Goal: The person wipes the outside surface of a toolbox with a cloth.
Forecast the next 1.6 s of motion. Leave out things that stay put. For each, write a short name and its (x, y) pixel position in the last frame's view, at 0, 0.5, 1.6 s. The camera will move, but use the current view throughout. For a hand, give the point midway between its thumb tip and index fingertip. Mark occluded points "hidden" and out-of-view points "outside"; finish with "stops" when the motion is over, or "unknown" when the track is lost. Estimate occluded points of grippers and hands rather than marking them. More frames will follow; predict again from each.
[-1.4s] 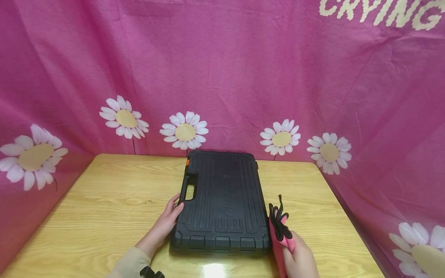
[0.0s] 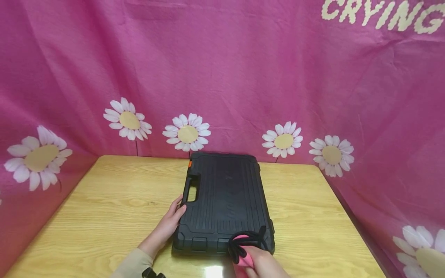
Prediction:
pink cloth with black trim: (243, 250) (211, 249) (184, 252)
right hand: (243, 261) (212, 258) (189, 257)

